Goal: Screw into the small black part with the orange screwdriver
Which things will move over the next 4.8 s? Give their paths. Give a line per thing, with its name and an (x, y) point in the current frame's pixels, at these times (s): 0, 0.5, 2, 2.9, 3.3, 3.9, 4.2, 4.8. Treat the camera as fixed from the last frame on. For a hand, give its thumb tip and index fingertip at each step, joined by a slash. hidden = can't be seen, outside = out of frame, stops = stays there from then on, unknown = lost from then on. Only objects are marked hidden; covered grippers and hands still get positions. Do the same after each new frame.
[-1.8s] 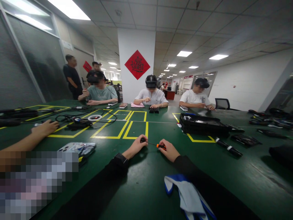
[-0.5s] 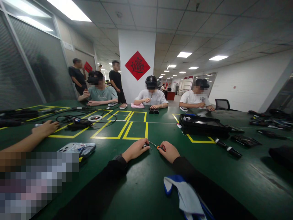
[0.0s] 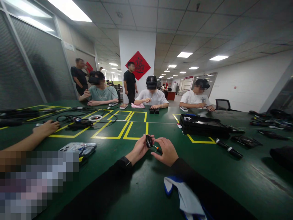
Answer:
orange-handled screwdriver: (157, 149) (157, 149) (157, 149) (151, 155) (152, 161) stops
small black part: (149, 141) (157, 142) (246, 165) (248, 165) (248, 165) (248, 165) (247, 165) (245, 164)
left hand: (146, 135)/(151, 136) (152, 138)/(154, 136) (147, 149)/(152, 149) (149, 142)/(152, 140) (153, 144)/(152, 140) (157, 152)/(157, 151) (157, 150)/(157, 151) unknown
right hand: (154, 153)/(155, 142) (158, 149)/(157, 139) (242, 168)/(244, 162) (152, 149)/(152, 145) (154, 146)/(153, 145) (192, 152)/(189, 150) (247, 164)/(244, 159) (245, 164)/(241, 160)

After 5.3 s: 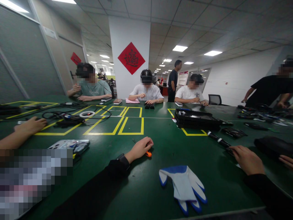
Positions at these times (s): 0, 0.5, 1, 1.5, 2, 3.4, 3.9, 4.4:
orange-handled screwdriver: (148, 153) (148, 153) (148, 153) (148, 153) (148, 153) (147, 153) (147, 160) (146, 159)
small black part: (233, 153) (233, 153) (235, 153) (231, 148) hidden hidden hidden (131, 138)
small black part with white label: (224, 143) (224, 143) (224, 143) (224, 143) (220, 139) (169, 135) (152, 134) (123, 132)
left hand: (152, 145)/(153, 145) (152, 145)/(153, 145) (152, 145)/(153, 146) (152, 145)/(153, 146) (152, 144)/(153, 146) (152, 147)/(151, 149) (149, 156)/(149, 157) (153, 154)/(148, 156)
right hand: (233, 153)/(230, 149) (229, 154)/(228, 149) (231, 154)/(232, 148) (224, 147)/(231, 137) (217, 141)/(217, 135) (168, 138)/(164, 131) unknown

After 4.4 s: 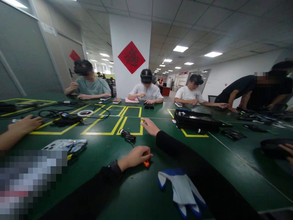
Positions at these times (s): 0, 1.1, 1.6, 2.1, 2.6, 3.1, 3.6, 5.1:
orange-handled screwdriver: (146, 163) (154, 161) (153, 162) (160, 157) (161, 145) (153, 137) (141, 131) (152, 139)
small black part with white label: hidden (183, 132) (144, 134) (137, 134) (137, 134) (136, 134) (136, 133) (148, 140)
left hand: (152, 156)/(147, 158) (157, 152)/(154, 156) (158, 154)/(156, 156) (162, 150)/(162, 149) (159, 135)/(161, 135) (138, 135)/(137, 127) (134, 134)/(131, 127) (150, 141)/(151, 139)

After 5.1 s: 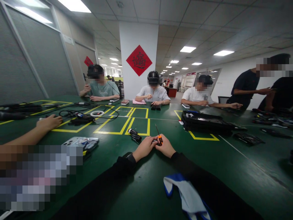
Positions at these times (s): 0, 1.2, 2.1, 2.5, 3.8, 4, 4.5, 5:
orange-handled screwdriver: (160, 139) (167, 139) (166, 145) stops
small black part with white label: (155, 141) (150, 136) (149, 138) stops
left hand: (157, 142)/(158, 140) (154, 137)/(154, 134) (153, 140)/(152, 137) (153, 140)/(152, 136) (153, 139)/(153, 139) stops
right hand: (156, 144)/(157, 140) (168, 139)/(168, 145) (165, 147)/(165, 147) (166, 144)/(166, 146) (166, 145)/(163, 143) stops

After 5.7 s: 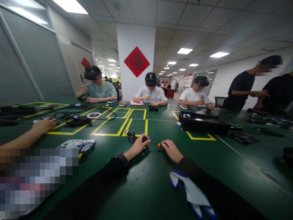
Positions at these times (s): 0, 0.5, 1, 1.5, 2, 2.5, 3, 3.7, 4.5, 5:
small black part with white label: (145, 140) (145, 140) (145, 140) (145, 140) (146, 139) (151, 132) (145, 137) stops
left hand: (150, 140)/(149, 139) (150, 141)/(150, 140) (150, 141)/(150, 140) (150, 141)/(150, 140) (151, 140)/(150, 139) (155, 133)/(154, 133) (150, 137)/(149, 137) stops

